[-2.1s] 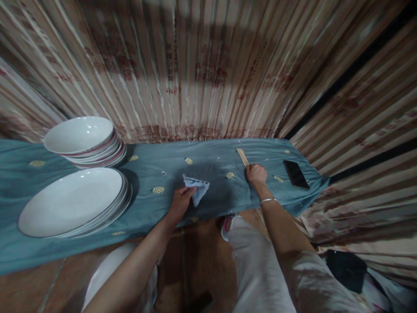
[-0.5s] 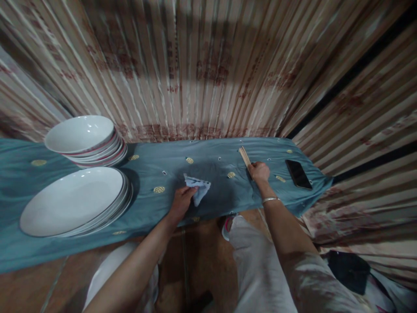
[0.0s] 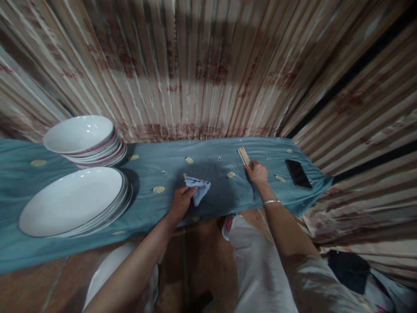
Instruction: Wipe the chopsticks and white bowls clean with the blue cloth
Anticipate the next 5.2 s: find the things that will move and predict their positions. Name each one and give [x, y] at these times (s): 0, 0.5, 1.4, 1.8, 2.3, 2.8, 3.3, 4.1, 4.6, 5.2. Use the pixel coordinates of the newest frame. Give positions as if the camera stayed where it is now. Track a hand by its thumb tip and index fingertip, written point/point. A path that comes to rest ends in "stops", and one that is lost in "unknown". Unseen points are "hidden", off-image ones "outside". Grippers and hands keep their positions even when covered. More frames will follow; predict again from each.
light blue cloth: [199, 188] [198, 188] [198, 188] [198, 188] [199, 187] [198, 188] [200, 188] [193, 188] [181, 190] [151, 208]
left hand: [199, 187]/[200, 189] [199, 187]/[199, 190] [199, 187]/[198, 190] [199, 186]/[198, 190] [200, 187]/[199, 189] [199, 187]/[199, 190] [200, 187]/[200, 189] [194, 187]/[195, 189] [182, 196]/[183, 193] [20, 202]/[14, 180]
right hand: [247, 166]/[250, 166] [254, 168]/[252, 166] [258, 182]/[257, 175] [256, 179]/[256, 174] [252, 180]/[254, 173] [258, 183]/[255, 181] [258, 183]/[253, 180] [207, 181]/[200, 180] [185, 188]/[183, 186] [156, 201]/[153, 201]

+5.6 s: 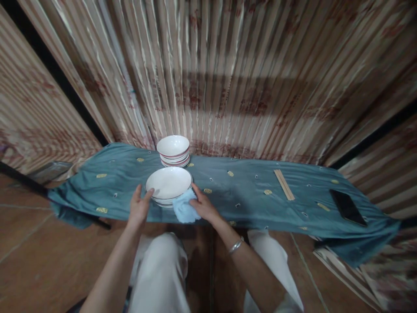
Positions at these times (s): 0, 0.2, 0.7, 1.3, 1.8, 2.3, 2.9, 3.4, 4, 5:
light blue cloth: [186, 207] [184, 207] [182, 208] [182, 207] [208, 206] [256, 184] [262, 188] [256, 184] [247, 189] [228, 184]
shallow white bowl with dark rim: [169, 183] [169, 183] [168, 182] [163, 180] [189, 181] [230, 190] [242, 196] stops
left hand: [154, 187]/[142, 182] [157, 190]/[147, 181] [157, 190]/[146, 179] [153, 185]/[140, 172] [173, 189]/[164, 170] [213, 192]/[208, 176] [228, 189]/[228, 187] [227, 192]/[223, 187] [225, 188]/[224, 185] [224, 191]/[224, 188]
right hand: [191, 201]/[190, 183] [190, 202]/[190, 183] [188, 202]/[190, 183] [189, 201]/[190, 184] [212, 192]/[208, 189] [257, 185]/[251, 193] [261, 189]/[257, 197] [259, 189]/[255, 185] [247, 197]/[242, 194] [227, 194]/[221, 187]

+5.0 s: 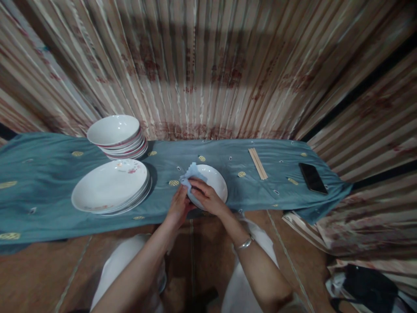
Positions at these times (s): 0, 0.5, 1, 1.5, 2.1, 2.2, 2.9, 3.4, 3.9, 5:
light blue cloth: [192, 176] [199, 195] [223, 181] [217, 172] [205, 164] [199, 170] [191, 184] [200, 199] [214, 191] [217, 169]
right hand: [192, 189]/[185, 181] [203, 209]/[198, 208] [222, 194]/[217, 192] [219, 177]/[216, 174] [203, 176]/[199, 165] [199, 178]/[194, 166] [195, 201]/[183, 195] [212, 210]/[201, 211] [223, 205]/[214, 206] [218, 183]/[214, 172]

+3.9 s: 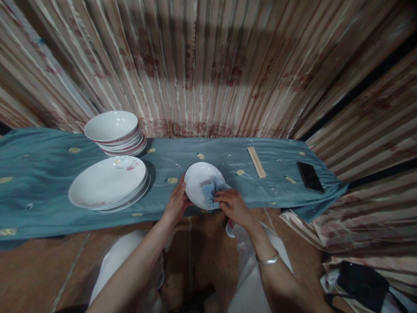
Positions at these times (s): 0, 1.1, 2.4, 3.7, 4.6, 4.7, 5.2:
light blue cloth: [212, 189] [215, 167] [187, 176] [210, 180] [195, 173] [191, 178] [197, 194]
left hand: [188, 181]/[188, 174] [188, 182]/[188, 175] [185, 181]/[192, 183] [191, 184]/[187, 175] stops
right hand: [221, 202]/[212, 204] [217, 181]/[212, 170] [191, 189]/[181, 182] [217, 187]/[212, 188] [199, 185]/[191, 181] [199, 189]/[190, 186] [207, 200]/[198, 204]

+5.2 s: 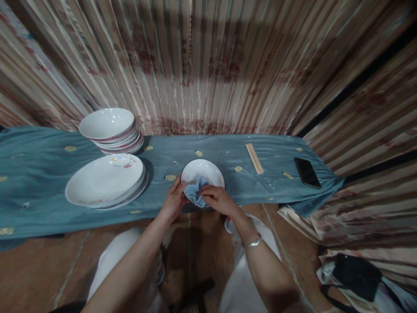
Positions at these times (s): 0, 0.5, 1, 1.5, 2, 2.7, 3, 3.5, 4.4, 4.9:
light blue cloth: [195, 191] [207, 184] [210, 169] [212, 167] [205, 159] [190, 186] [201, 194] [214, 177] [201, 161] [185, 169]
right hand: [205, 197]/[196, 200] [214, 189]/[210, 194] [212, 179]/[205, 175] [210, 178]/[206, 170] [200, 174]/[199, 162] [193, 199]/[184, 194] [208, 203]/[201, 203] [214, 189]/[210, 187] [199, 170]/[194, 165] [185, 180]/[178, 175]

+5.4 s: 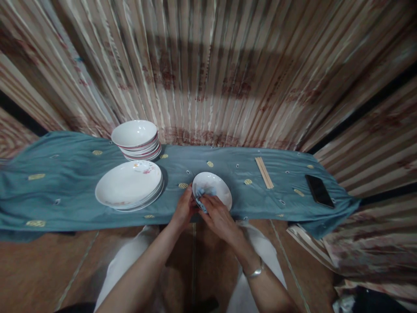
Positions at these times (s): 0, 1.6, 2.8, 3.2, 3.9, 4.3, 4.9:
light blue cloth: [203, 197] [240, 157] [205, 165] [216, 159] [210, 163] [221, 161] [227, 164]
shallow white bowl with dark rim: [212, 193] [214, 177] stops
left hand: [192, 185]/[198, 182] [203, 179]/[203, 177] [204, 180]/[203, 178] [206, 180]/[207, 176] [205, 180]/[205, 176] [206, 180]/[207, 177] [208, 181]/[209, 178]
right hand: [199, 210]/[194, 199] [246, 157]/[240, 158] [202, 179]/[197, 167] [219, 168]/[217, 155] [209, 183]/[205, 168] [223, 171]/[223, 156] [228, 171]/[229, 158]

